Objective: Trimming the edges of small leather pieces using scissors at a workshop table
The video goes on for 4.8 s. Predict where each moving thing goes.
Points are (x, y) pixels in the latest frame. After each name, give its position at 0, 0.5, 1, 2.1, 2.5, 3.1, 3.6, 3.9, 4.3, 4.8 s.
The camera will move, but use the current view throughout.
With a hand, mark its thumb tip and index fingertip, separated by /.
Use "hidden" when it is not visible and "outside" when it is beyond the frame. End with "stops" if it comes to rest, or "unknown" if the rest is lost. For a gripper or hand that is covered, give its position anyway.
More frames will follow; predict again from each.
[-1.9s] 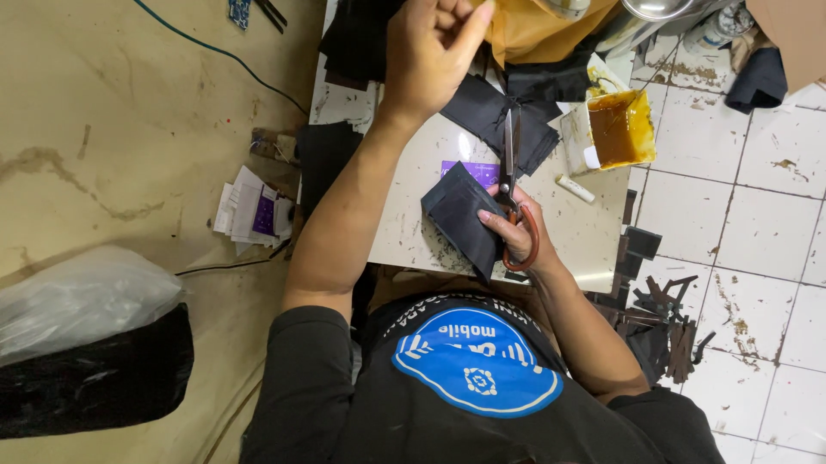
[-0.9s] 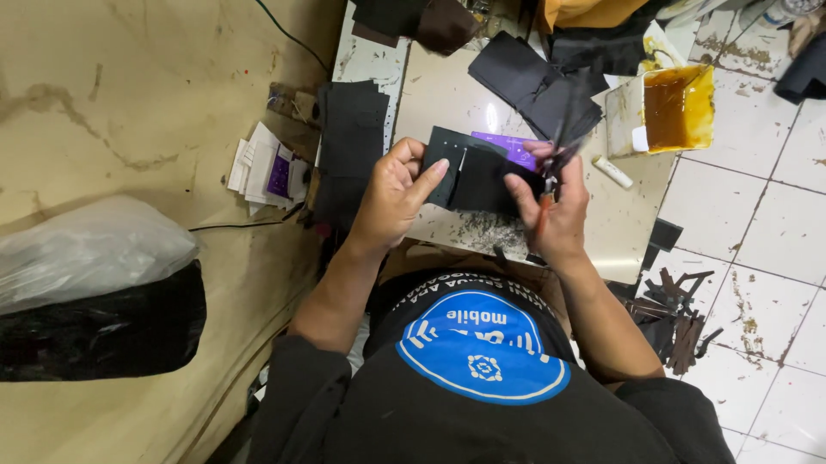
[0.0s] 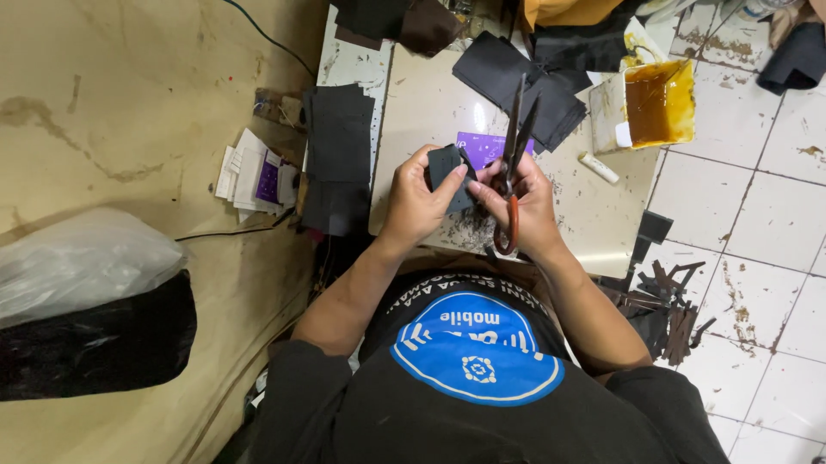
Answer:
red-handled scissors: (510, 174) (522, 166) (524, 218) (506, 237) (505, 237) stops
left hand: (463, 165)/(459, 164) (465, 181)/(445, 137) (458, 165)/(448, 146) (456, 170)/(460, 131) (455, 170)/(459, 133) (455, 171)/(462, 134) (453, 169)/(460, 132) (450, 170)/(459, 133) (452, 173)/(460, 136) (454, 176)/(462, 139)
right hand: (468, 186)/(488, 172) (483, 175)/(501, 163) (512, 226)/(503, 223) (499, 247)/(491, 252) (500, 250)/(492, 256) (510, 254)/(484, 253) (505, 254)/(486, 254) (502, 258)/(484, 256) (501, 257)/(485, 258) (503, 257)/(490, 261)

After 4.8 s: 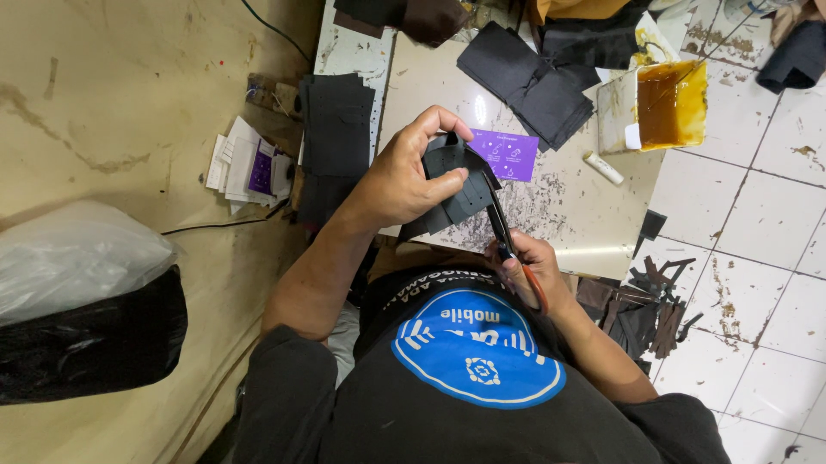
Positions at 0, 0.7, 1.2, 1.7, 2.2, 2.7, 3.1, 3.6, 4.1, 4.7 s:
red-handled scissors: (505, 242) (507, 244) (508, 246) (508, 245) (511, 236) (507, 215) (501, 197) (503, 197) (530, 197) (541, 193)
black leather piece: (456, 184) (476, 200) (479, 206) (476, 206) (471, 207) (449, 201) (315, 119) (333, 132) stops
left hand: (461, 176)/(471, 137) (481, 180)/(475, 148) (480, 185)/(472, 159) (474, 186)/(468, 161) (471, 184)/(466, 160) (450, 187)/(437, 169) (323, 130)/(319, 125) (324, 155)/(289, 143) (469, 196)/(467, 182) (501, 277)/(512, 256)
right hand: (508, 259)/(493, 263) (518, 265)/(481, 252) (520, 257)/(487, 255) (510, 260)/(489, 259) (514, 254)/(489, 249) (521, 227)/(484, 226) (518, 202)/(481, 206) (521, 199)/(483, 206) (548, 199)/(506, 204) (559, 197)/(516, 199)

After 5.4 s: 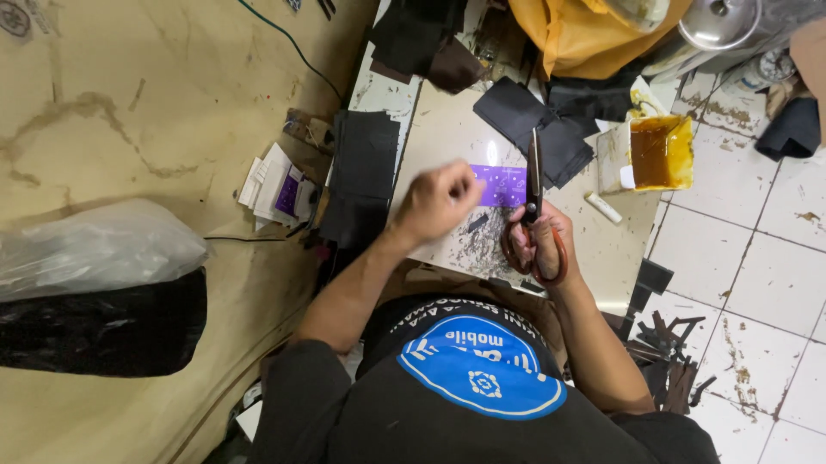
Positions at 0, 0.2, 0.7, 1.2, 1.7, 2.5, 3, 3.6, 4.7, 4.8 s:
red-handled scissors: (533, 210) (531, 204) (532, 198) (534, 199) (504, 215) (535, 202) (535, 201) (540, 199) (523, 259) (520, 260)
black leather piece: hidden hidden outside (459, 55) (465, 191) (471, 200) (477, 200) (477, 202) (469, 186) (472, 186)
left hand: (479, 188)/(472, 194) (460, 88)/(451, 78) (442, 2)/outside (449, 59)/(439, 55) (464, 179)/(466, 178) (497, 204)/(489, 200) (492, 209)/(490, 200) (485, 207)/(485, 202) (477, 178)/(461, 178) (481, 179)/(463, 179)
right hand: (543, 212)/(512, 218) (541, 210)/(509, 214) (541, 205)/(510, 208) (533, 203)/(513, 205) (470, 219)/(487, 194) (493, 214)/(515, 196) (504, 210)/(517, 198) (505, 207)/(519, 195) (524, 272)/(501, 259) (518, 271)/(500, 267)

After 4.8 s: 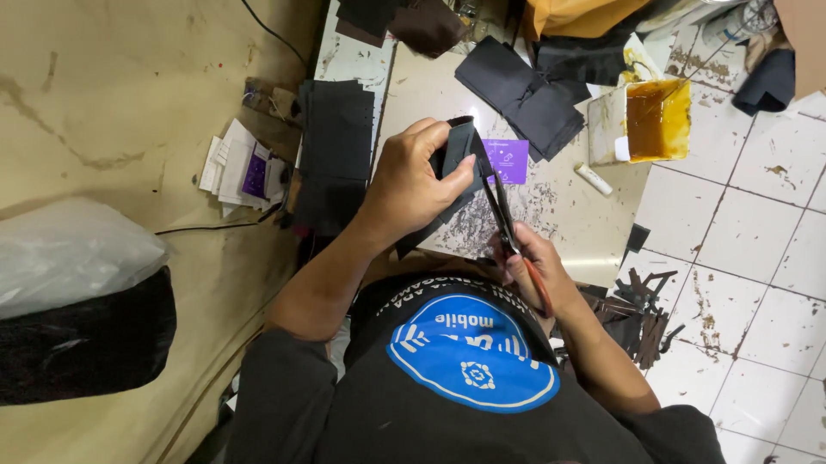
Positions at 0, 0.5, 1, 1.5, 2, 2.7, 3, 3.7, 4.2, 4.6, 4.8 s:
black leather piece: (458, 168) (460, 170) (459, 169) (455, 171) (454, 175) (461, 181) (466, 189) stops
left hand: (469, 159)/(448, 160) (471, 160)/(448, 166) (467, 160)/(448, 165) (469, 162)/(459, 158) (468, 166)/(460, 163) (474, 169)/(473, 167) (480, 175)/(478, 172) stops
right hand: (509, 256)/(490, 249) (495, 250)/(484, 241) (491, 252)/(485, 241) (495, 255)/(486, 246) (498, 257)/(485, 250) (507, 262)/(479, 255) (509, 263)/(475, 246) (510, 252)/(475, 249) (505, 255)/(476, 253) (526, 241)/(487, 235) (527, 243)/(489, 233)

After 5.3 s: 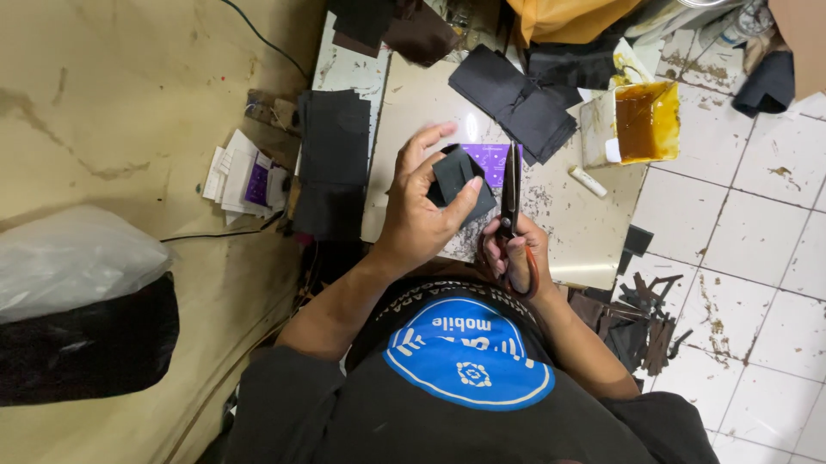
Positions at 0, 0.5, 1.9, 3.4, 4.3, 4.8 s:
red-handled scissors: (508, 226) (498, 226) (504, 251) (539, 220) (508, 181) (508, 169)
black leather piece: (461, 183) (400, 228) (343, 141) stops
left hand: (475, 179)/(464, 175) (380, 249)/(380, 231) (457, 190)/(458, 185) (463, 216)/(459, 216) (471, 104)/(473, 93) outside
right hand: (520, 237)/(487, 231) (507, 235)/(478, 230) (525, 256)/(486, 263) (560, 220)/(517, 224) (527, 181)/(487, 189) (527, 173)/(487, 183)

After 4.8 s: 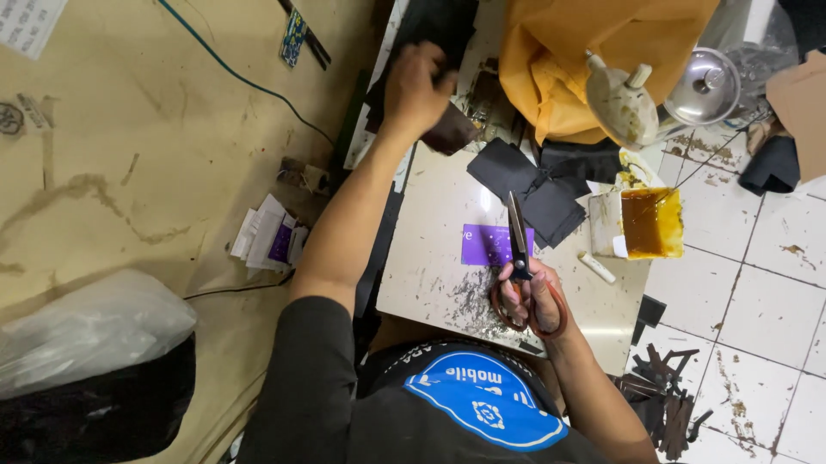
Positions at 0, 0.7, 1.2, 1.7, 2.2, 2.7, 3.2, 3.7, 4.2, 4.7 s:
red-handled scissors: (521, 267) (519, 269) (510, 296) (529, 294) (546, 283) (550, 291) (517, 340) (553, 295) (552, 277) (539, 313)
black leather piece: (426, 52) (429, 81) (457, 256) (469, 281) (484, 279) (475, 277) (469, 268) (488, 294) (493, 286) (484, 276)
left hand: (454, 75)/(442, 62) (416, 76)/(396, 86) (468, 280)/(459, 258) (478, 293)/(476, 285) (495, 297)/(474, 243) (488, 288)/(469, 269) (480, 270)/(469, 247) (498, 305)/(492, 258) (513, 290)/(504, 287) (486, 276)/(469, 286)
right hand: (539, 274)/(501, 276) (530, 279)/(501, 278) (466, 301)/(493, 272) (473, 315)/(505, 286) (510, 293)/(527, 278) (514, 301)/(527, 284) (509, 358)/(496, 339) (512, 297)/(527, 285) (514, 279)/(529, 272) (525, 325)/(515, 309)

